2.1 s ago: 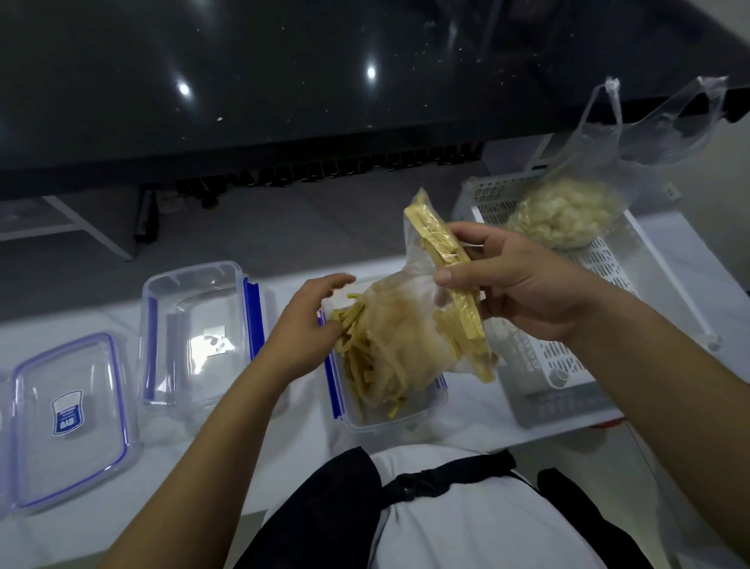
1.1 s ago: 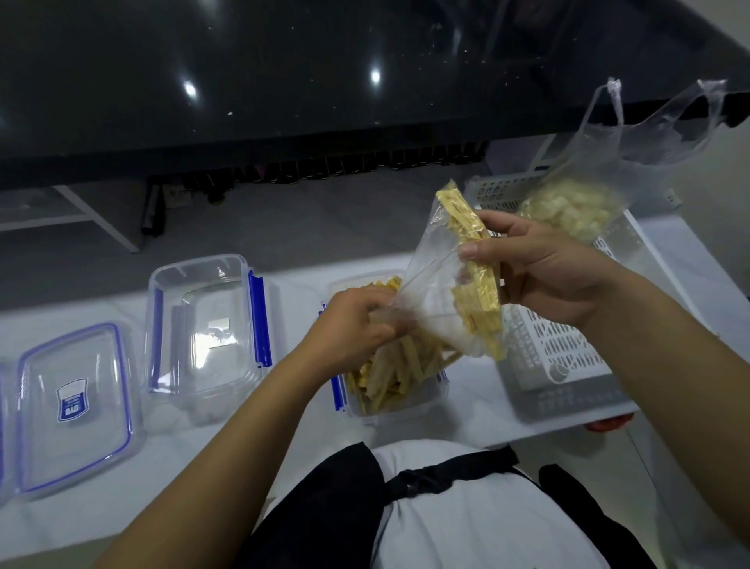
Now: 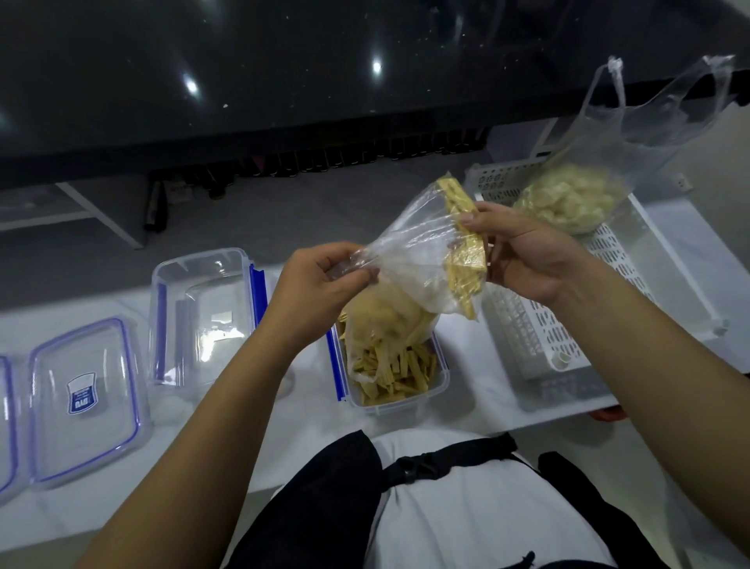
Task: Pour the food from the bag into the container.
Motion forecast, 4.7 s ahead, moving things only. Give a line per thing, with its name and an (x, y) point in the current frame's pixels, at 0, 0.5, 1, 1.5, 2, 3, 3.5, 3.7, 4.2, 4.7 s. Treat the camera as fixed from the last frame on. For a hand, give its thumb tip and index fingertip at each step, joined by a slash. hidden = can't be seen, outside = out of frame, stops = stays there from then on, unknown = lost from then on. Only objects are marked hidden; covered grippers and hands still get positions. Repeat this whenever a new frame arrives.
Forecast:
clear plastic bag for yellow food strips: (412, 272) (419, 254) (421, 240) (409, 226) (406, 222) (422, 226) (412, 256) (405, 273) (400, 274) (385, 285)
left hand: (377, 268)/(383, 262) (369, 260)/(372, 245) (378, 273)/(383, 251) (355, 269)/(361, 246) (341, 257)/(346, 231) (361, 276)/(365, 248) (370, 191)/(367, 165) (390, 195)/(395, 195) (368, 190)/(370, 188) (344, 202)/(347, 202)
right hand: (458, 221)/(448, 214) (472, 198)/(455, 187) (462, 185)/(442, 169) (451, 172)/(428, 162) (450, 163)/(435, 149) (464, 184)/(446, 162) (439, 224)/(417, 198) (425, 240)/(403, 212) (421, 249)/(406, 224) (433, 257)/(431, 253)

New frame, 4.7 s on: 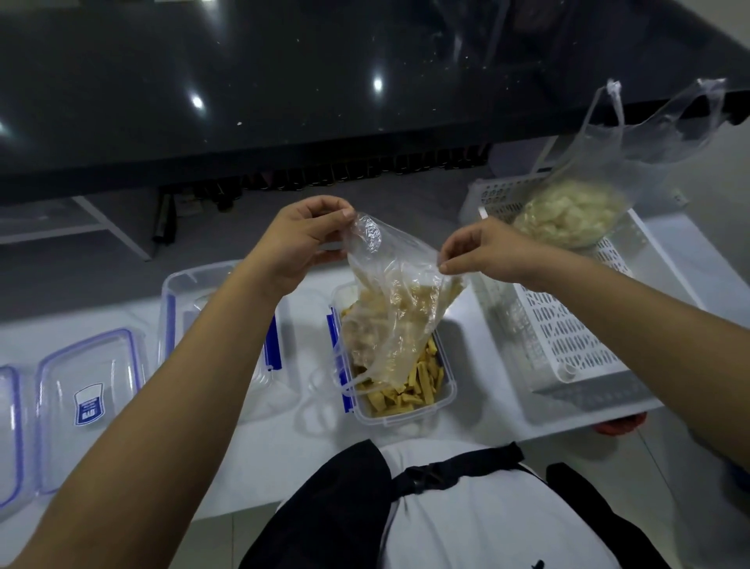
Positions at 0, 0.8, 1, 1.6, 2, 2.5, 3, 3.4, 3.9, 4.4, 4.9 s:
clear plastic bag for yellow food strips: (393, 296) (382, 285) (382, 283) (388, 272) (394, 268) (390, 280) (395, 264) (391, 235) (391, 225) (431, 207) (438, 215)
left hand: (354, 215)/(356, 216) (313, 218)/(316, 214) (309, 217)/(314, 213) (320, 217)/(326, 213) (342, 210)/(343, 205) (385, 195)/(390, 182) (398, 247)/(401, 227) (393, 223)/(392, 209) (389, 214)/(387, 194) (357, 209)/(366, 198) (334, 252)/(341, 239)
right hand: (439, 268)/(438, 264) (447, 248)/(442, 243) (448, 240)/(442, 236) (450, 231)/(444, 225) (442, 226)/(441, 222) (410, 214)/(400, 203) (410, 194)/(416, 154) (407, 258)/(406, 247) (413, 247)/(410, 243) (444, 223)/(442, 216) (460, 233)/(459, 228)

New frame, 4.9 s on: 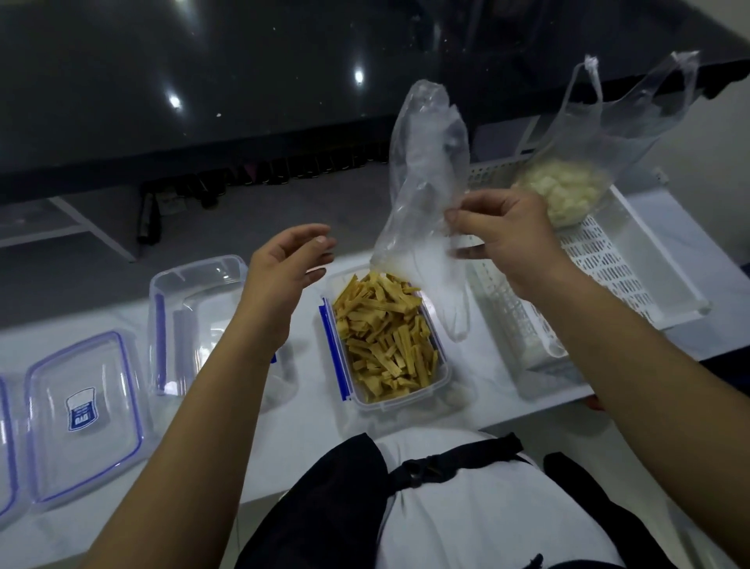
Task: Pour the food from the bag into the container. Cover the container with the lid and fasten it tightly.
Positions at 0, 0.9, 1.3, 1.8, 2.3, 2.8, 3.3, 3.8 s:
clear plastic bag for yellow food strips: (424, 199) (577, 280) stops
clear lid with blue rim: (84, 415) (84, 415) (84, 415) (84, 415) (84, 415) (72, 415) (65, 446) (17, 398)
left hand: (322, 241)/(329, 228) (397, 259)/(396, 235) (390, 324)/(345, 283) (293, 470)/(219, 441) (118, 506)/(45, 494) (57, 488)/outside outside outside
right hand: (447, 216)/(446, 210) (621, 287)/(607, 283) (560, 276)/(552, 261) (375, 440)/(333, 390) (134, 550)/(133, 476) (25, 501)/(75, 415) (36, 440)/(97, 406) (70, 371)/(85, 356)

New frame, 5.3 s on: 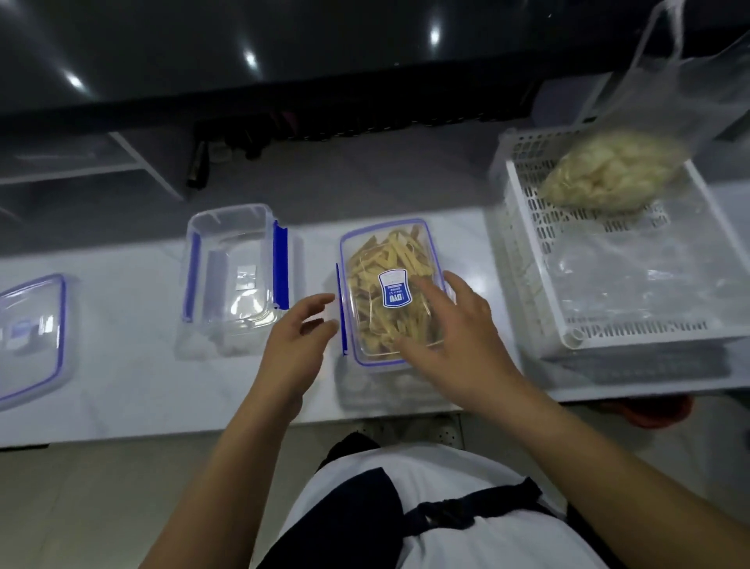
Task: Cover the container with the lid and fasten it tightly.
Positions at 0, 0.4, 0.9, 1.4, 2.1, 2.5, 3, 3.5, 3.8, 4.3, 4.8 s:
clear container with blue latches: (393, 303) (393, 303) (379, 301) (380, 299) (380, 313) (389, 313) (392, 296) stops
clear lid with blue rim: (394, 291) (401, 290) (396, 295) (397, 306) (397, 296) (442, 365) (415, 355) (415, 385) (411, 367) (422, 326) (407, 323)
left hand: (332, 317)/(336, 292) (329, 296)/(334, 292) (337, 327)/(338, 286) (335, 330)/(338, 286) (328, 344)/(336, 296) (341, 338)/(341, 296) (348, 330)/(346, 290) stops
right hand: (392, 334)/(407, 271) (332, 321)/(371, 259) (336, 332)/(374, 268) (339, 348)/(374, 279) (329, 314)/(385, 255) (373, 377)/(435, 312) (348, 373)/(402, 306) (348, 406)/(400, 327) (348, 394)/(395, 319) (357, 343)/(417, 279) (340, 346)/(400, 277)

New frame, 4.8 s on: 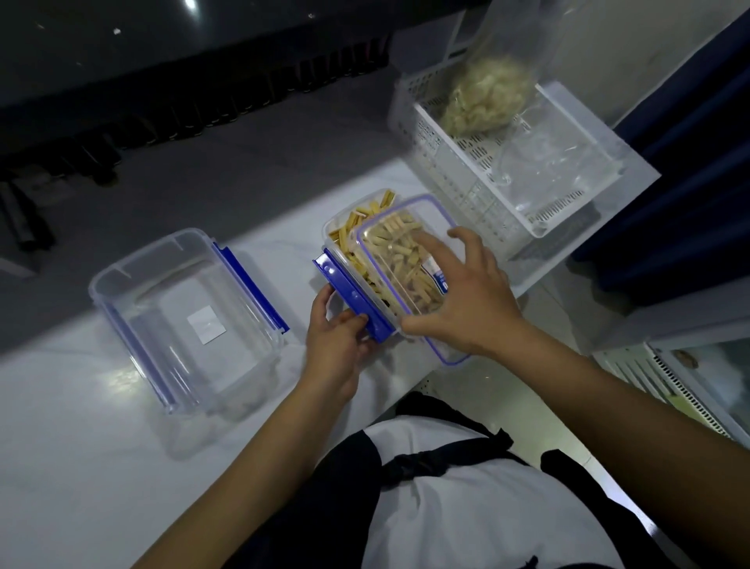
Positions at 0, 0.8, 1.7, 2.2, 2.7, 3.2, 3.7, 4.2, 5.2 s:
clear container with blue latches: (382, 264) (380, 261) (384, 267) (404, 264) stops
clear lid with blue rim: (431, 277) (397, 247) (391, 257) (401, 256) (402, 260) (399, 259) (401, 260) (398, 261) (404, 258)
left hand: (365, 316)/(341, 279) (360, 312)/(332, 278) (354, 285)/(317, 266) (366, 269)/(337, 246) (369, 273)/(343, 248) (351, 272)/(332, 243) (374, 278)/(325, 272) (378, 276)/(357, 266) (431, 272)/(385, 225)
right hand: (405, 324)/(415, 236) (364, 290)/(386, 209) (369, 293)/(383, 224) (422, 239)/(408, 207) (434, 261)/(416, 223) (420, 277)/(396, 226) (418, 292)/(357, 227) (413, 287)/(356, 230) (420, 238)/(426, 221)

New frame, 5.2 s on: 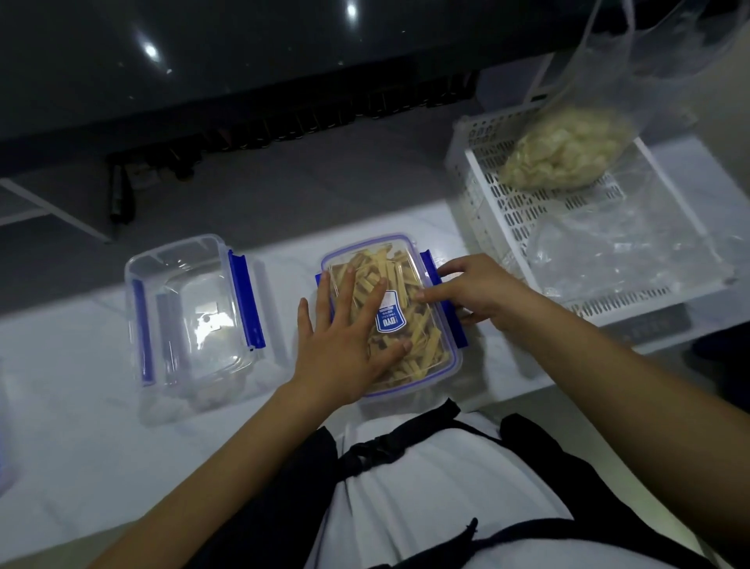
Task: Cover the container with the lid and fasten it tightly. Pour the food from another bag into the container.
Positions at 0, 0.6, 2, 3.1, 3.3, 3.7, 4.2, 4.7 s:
clear container with blue latches: (390, 317) (390, 317) (384, 264) (387, 271) stops
clear lid with blue rim: (390, 313) (392, 313) (387, 256) stops
clear handled bag of pale food chunks: (580, 128) (580, 128) (580, 128) (583, 125) (601, 115) (521, 158) (333, 304) (296, 408)
left hand: (405, 339)/(378, 275) (406, 337)/(379, 277) (347, 273)/(330, 239) (622, 6)/outside outside outside (81, 222)/(70, 200) (169, 411)/(182, 391)
right hand: (411, 297)/(429, 280) (418, 293)/(427, 284) (388, 330)/(383, 267) outside outside outside (494, 64)/(432, 80) (286, 313)/(262, 310)

